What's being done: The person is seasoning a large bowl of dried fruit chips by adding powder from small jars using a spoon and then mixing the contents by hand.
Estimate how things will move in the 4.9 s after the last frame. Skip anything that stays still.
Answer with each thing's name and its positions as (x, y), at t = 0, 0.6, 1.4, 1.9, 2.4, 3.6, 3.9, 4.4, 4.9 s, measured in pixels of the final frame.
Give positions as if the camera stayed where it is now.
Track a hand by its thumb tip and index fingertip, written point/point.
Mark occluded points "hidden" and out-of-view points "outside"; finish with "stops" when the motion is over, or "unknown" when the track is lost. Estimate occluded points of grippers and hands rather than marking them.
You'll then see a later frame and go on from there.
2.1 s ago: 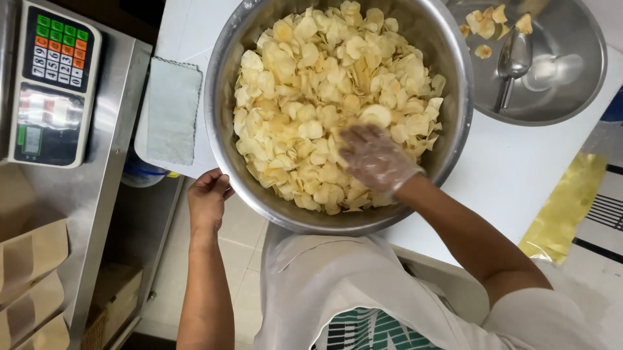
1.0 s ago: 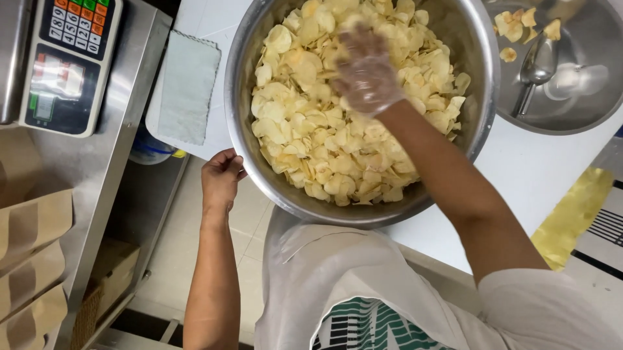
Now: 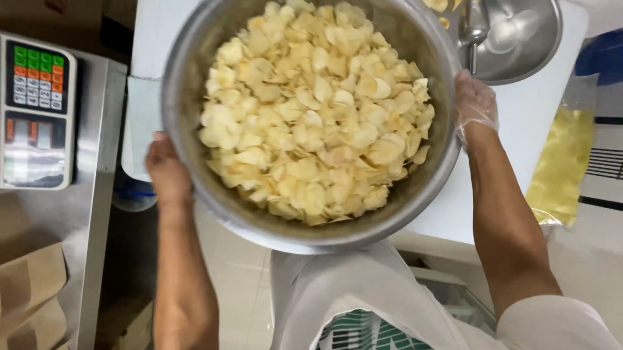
large steel bowl of chips: (313, 109) (314, 103) (296, 41) (314, 96) (310, 89) (302, 82) (303, 80) stops
left hand: (161, 140)/(170, 139) (127, 103)/(148, 122) (105, 159)/(134, 170) (165, 112)/(181, 122) (181, 123)/(197, 134) (179, 120)/(193, 132) (179, 119)/(193, 131) (184, 118)/(196, 121) (182, 114)/(197, 122)
right hand: (461, 72)/(458, 87) (482, 86)/(465, 114) (521, 67)/(505, 73) (454, 91)/(441, 107) (386, 98)/(386, 90) (387, 86)/(395, 96) (363, 82)/(376, 69) (283, 137)/(285, 110) (355, 112)/(363, 90)

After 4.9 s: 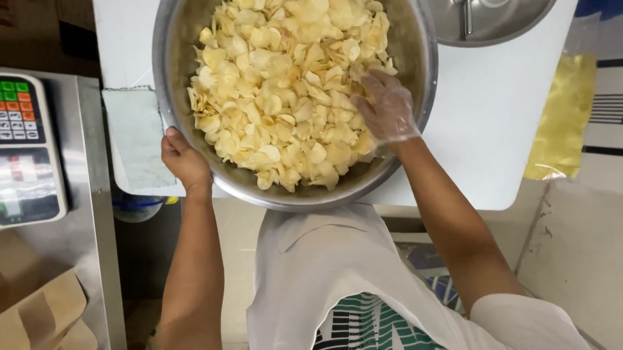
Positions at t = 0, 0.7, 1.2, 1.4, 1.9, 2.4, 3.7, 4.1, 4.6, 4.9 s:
large steel bowl of chips: (296, 73) (297, 74) (293, 75) (293, 74) (293, 75) (291, 78) (296, 86) (305, 122) (311, 129) (294, 62)
left hand: (171, 130)/(188, 136) (170, 133)/(187, 147) (168, 132)/(185, 146) (168, 132)/(184, 148) (168, 133)/(184, 150) (170, 133)/(186, 144) (174, 131)/(190, 138) (182, 172)/(193, 173) (158, 171)/(174, 172) (106, 247)/(136, 255)
right hand: (351, 101)/(357, 76) (359, 84)/(355, 84) (354, 84)/(350, 78) (361, 83)/(357, 83) (359, 56)/(353, 52) (359, 111)/(361, 112) (445, 63)/(436, 74) (438, 112)/(432, 111) (445, 90)/(444, 84) (541, 65)/(520, 75)

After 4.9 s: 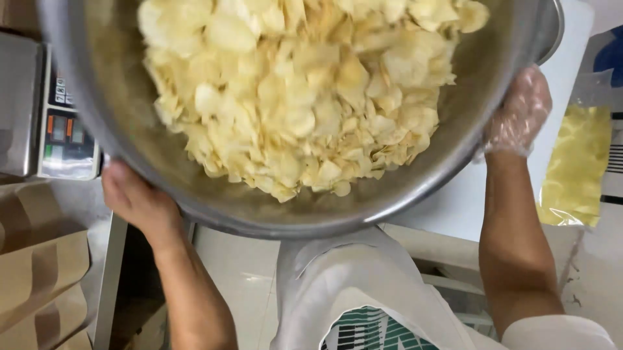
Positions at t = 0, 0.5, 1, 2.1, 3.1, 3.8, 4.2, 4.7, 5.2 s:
large steel bowl of chips: (297, 34) (310, 115) (322, 119) (315, 91) (312, 91) (313, 93) (311, 89) (307, 97) (327, 121)
left hand: (116, 162)/(138, 184) (164, 124)/(177, 132) (177, 130)/(192, 138) (195, 119)/(208, 130) (196, 118)/(208, 131) (197, 118)/(207, 131) (195, 115)/(204, 133) (190, 124)/(200, 127) (192, 127)/(202, 132)
right hand: (520, 71)/(505, 83) (465, 107)/(453, 122) (471, 90)/(468, 112) (423, 89)/(431, 87) (382, 90)/(388, 73) (372, 110)/(377, 95) (375, 83)/(359, 70) (430, 91)/(426, 103) (456, 97)/(450, 110)

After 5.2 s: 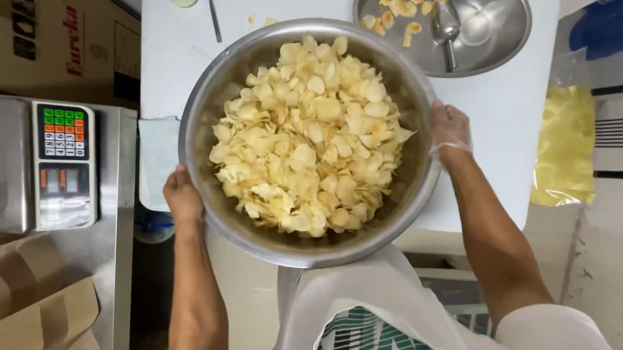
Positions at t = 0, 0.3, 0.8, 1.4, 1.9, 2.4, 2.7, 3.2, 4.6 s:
large steel bowl of chips: (311, 143) (282, 53) (312, 126) (310, 119) (305, 122) (321, 134) (297, 68) (296, 118) (296, 116)
left hand: (179, 167)/(191, 170) (125, 194)/(145, 196) (165, 153)/(180, 168) (146, 164)/(165, 174) (150, 132)/(161, 152) (175, 162)/(192, 169) (128, 149)/(151, 157) (184, 163)/(200, 172) (188, 164)/(202, 173)
right hand: (432, 103)/(429, 115) (502, 84)/(489, 94) (465, 102)/(459, 126) (484, 88)/(481, 112) (462, 108)/(452, 122) (462, 111)/(453, 123) (498, 70)/(480, 91) (417, 105)/(414, 117) (332, 132)/(323, 116)

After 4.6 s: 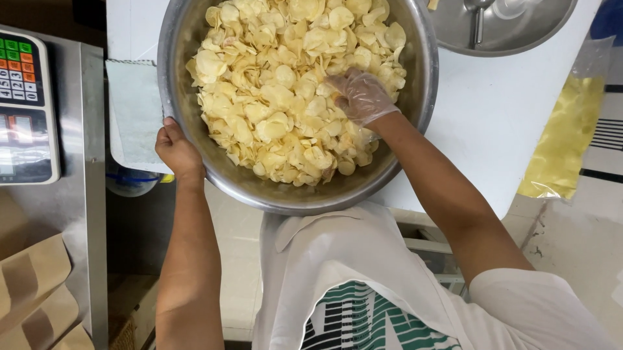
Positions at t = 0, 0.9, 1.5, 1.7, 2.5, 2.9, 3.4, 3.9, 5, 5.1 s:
left hand: (168, 121)/(185, 134) (164, 119)/(178, 139) (164, 121)/(178, 140) (164, 120)/(177, 141) (164, 119)/(175, 143) (167, 120)/(183, 134) (168, 119)/(183, 132) (163, 119)/(177, 138) stops
right hand: (336, 102)/(329, 82) (383, 75)/(375, 65) (368, 71)/(361, 71) (379, 70)/(371, 67) (378, 73)/(375, 77) (349, 94)/(347, 90) (354, 104)/(354, 97) (443, 7)/(442, 8) (446, 8)/(448, 3) (440, 16)/(436, 14)

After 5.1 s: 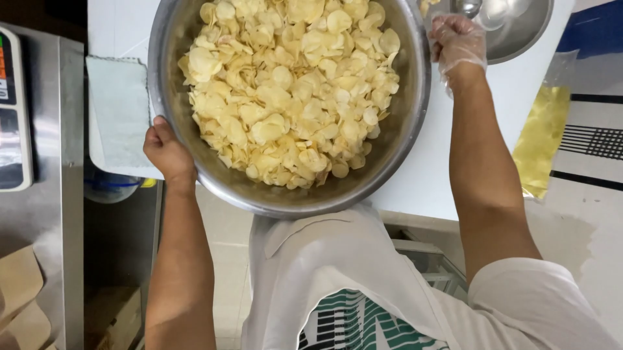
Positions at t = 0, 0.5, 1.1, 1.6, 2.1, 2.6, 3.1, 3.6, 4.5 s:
large steel bowl of chips: (289, 78) (296, 77) (300, 68) (298, 68) (299, 64) (293, 75) (289, 78) (290, 76) (296, 83)
left hand: (156, 119)/(170, 140) (158, 117)/(173, 139) (164, 113)/(179, 138) (163, 116)/(179, 137) (161, 117)/(176, 137) (156, 117)/(170, 139) (160, 103)/(173, 120) (157, 91)/(169, 108) (203, 238)/(221, 242)
right hand: (435, 25)/(431, 23) (444, 10)/(446, 2) outside outside outside (354, 37)/(364, 17) (311, 110)/(308, 97) (284, 131)/(307, 107) (299, 170)/(298, 145)

